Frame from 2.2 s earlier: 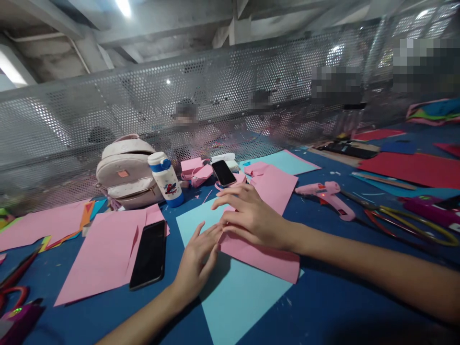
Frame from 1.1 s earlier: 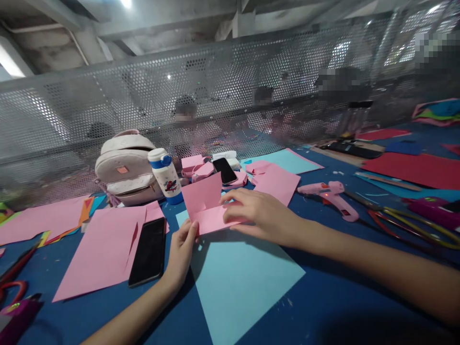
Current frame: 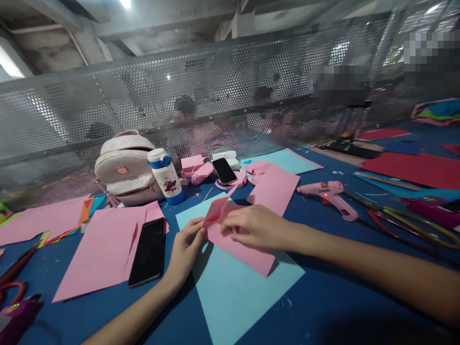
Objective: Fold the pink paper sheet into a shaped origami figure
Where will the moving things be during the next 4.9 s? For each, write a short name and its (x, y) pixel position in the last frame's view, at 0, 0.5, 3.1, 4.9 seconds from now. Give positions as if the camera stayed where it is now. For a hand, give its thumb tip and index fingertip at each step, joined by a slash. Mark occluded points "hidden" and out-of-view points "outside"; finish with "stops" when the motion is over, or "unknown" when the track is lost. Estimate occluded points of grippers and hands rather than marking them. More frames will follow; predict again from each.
creased pink paper sheet: (236, 244) (242, 240) (235, 290) (239, 275)
left hand: (207, 226)/(215, 226) (205, 226)/(208, 233) (217, 245)/(202, 254) (220, 238)/(212, 254)
right hand: (233, 233)/(224, 234) (228, 213)/(223, 215) (225, 261)/(208, 253) unknown

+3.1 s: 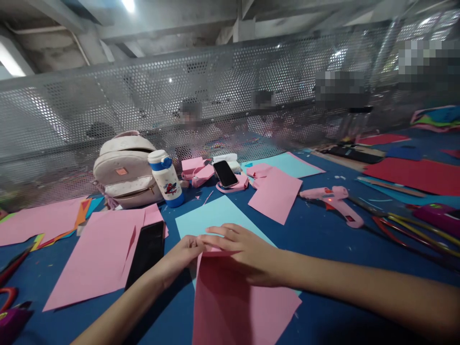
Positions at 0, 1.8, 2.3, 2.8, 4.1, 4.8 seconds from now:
creased pink paper sheet: (237, 302) (242, 285) (240, 288) (241, 278) (227, 239) (232, 263)
left hand: (219, 253)/(202, 261) (222, 246)/(213, 262) (221, 246)/(214, 261) (216, 241)/(210, 254) (192, 223)/(194, 227) (194, 225)/(193, 237)

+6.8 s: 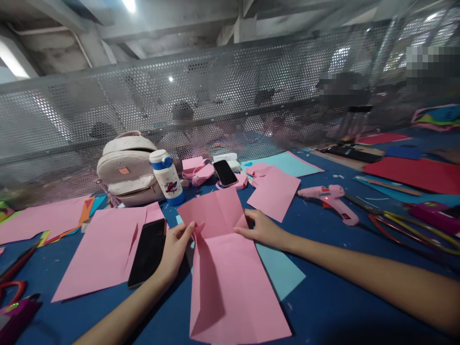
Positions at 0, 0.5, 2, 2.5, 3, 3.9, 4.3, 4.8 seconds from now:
creased pink paper sheet: (229, 266) (227, 266) (208, 280) (221, 275) (246, 265) (225, 239) (224, 240) (227, 245)
right hand: (235, 229)/(238, 228) (235, 232)/(243, 233) (244, 219)/(239, 206) (242, 250)/(233, 239) (233, 232)/(238, 234) (249, 244)/(259, 242) (249, 245)/(256, 245) (251, 247)/(254, 246)

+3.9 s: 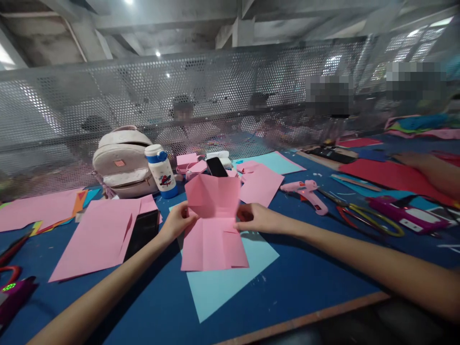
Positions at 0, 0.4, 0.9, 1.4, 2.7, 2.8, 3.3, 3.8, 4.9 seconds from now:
creased pink paper sheet: (213, 224) (213, 226) (215, 230) (217, 231) (228, 233) (228, 233) (226, 231) (227, 227) hidden
left hand: (198, 216)/(199, 209) (198, 222)/(195, 207) (199, 222)/(188, 196) (191, 225)/(194, 197) (204, 252)/(222, 233) (203, 251)/(222, 232) (203, 248)/(210, 237) (203, 239)/(210, 231) (198, 230)/(208, 215)
right hand: (233, 227)/(242, 226) (235, 230)/(240, 230) (236, 232)/(239, 231) (236, 233)/(240, 232) (235, 229)/(235, 230) (235, 230)/(236, 230) (236, 230)/(241, 231) (255, 188)/(253, 203) unknown

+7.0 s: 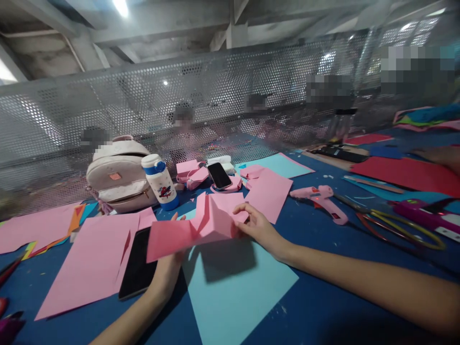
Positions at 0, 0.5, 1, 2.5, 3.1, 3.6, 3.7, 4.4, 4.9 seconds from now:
creased pink paper sheet: (201, 226) (203, 218) (203, 224) (200, 231) (196, 246) (196, 248) (197, 251) (201, 241) (205, 230)
right hand: (232, 223)/(236, 214) (231, 225)/(232, 214) (229, 237)/(228, 225) (238, 248)/(228, 248) (234, 256)/(228, 253) (233, 252)/(227, 252) (232, 252)/(227, 251) (235, 250)/(228, 242) (241, 242)/(229, 238)

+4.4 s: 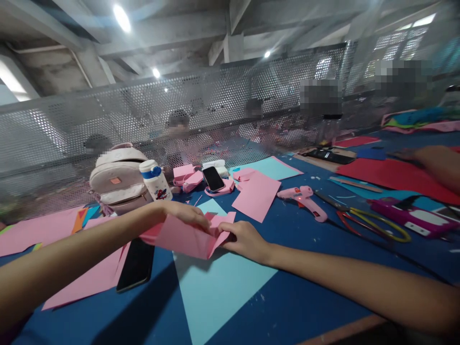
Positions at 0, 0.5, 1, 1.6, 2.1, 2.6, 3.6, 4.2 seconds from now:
creased pink paper sheet: (190, 236) (196, 227) (190, 224) (201, 228) (204, 225) (209, 228) (206, 218) (203, 219)
left hand: (213, 227)/(208, 236) (187, 196)/(195, 188) (182, 216)/(179, 191) (200, 239)/(200, 230) (204, 249)/(203, 247) (206, 243)/(204, 241) (200, 254)/(202, 256) (195, 258)/(205, 257)
right hand: (222, 244)/(215, 238) (228, 238)/(217, 234) (226, 233)/(218, 227) (226, 232)/(218, 227) (224, 233)/(218, 237) (220, 243)/(219, 247) (218, 248)/(207, 251) (219, 255)/(205, 253)

